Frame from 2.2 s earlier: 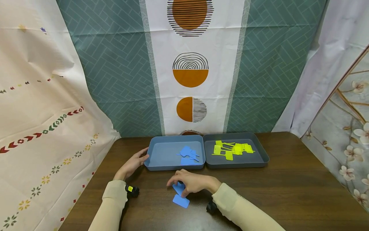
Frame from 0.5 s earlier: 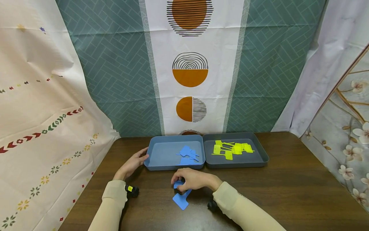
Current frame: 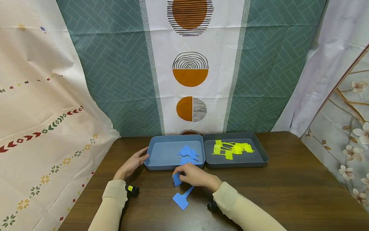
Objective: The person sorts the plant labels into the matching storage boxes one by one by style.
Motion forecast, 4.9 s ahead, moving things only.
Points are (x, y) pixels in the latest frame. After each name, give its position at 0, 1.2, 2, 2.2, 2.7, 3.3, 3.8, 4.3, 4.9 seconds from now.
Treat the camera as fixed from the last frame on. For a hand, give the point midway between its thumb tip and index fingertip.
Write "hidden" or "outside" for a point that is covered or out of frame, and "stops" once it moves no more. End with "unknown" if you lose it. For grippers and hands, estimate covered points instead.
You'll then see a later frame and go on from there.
blue T-shaped plant label: (178, 179) (184, 145) (178, 160) stops
right hand: (174, 178) (181, 142) (176, 138) (177, 140) (179, 143) (183, 151) (186, 159) (185, 166) (183, 178)

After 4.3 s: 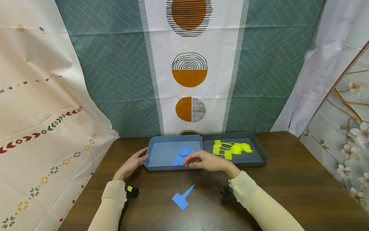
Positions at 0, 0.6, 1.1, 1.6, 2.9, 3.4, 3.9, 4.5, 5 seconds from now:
blue T-shaped plant label: (182, 200) (182, 200) (182, 200) (180, 200) (185, 186) (189, 166) (185, 148) (179, 142) (176, 141)
right hand: (184, 166) (182, 179) (178, 196) (175, 202) (180, 184) (185, 162) (182, 144) (175, 137) (173, 137)

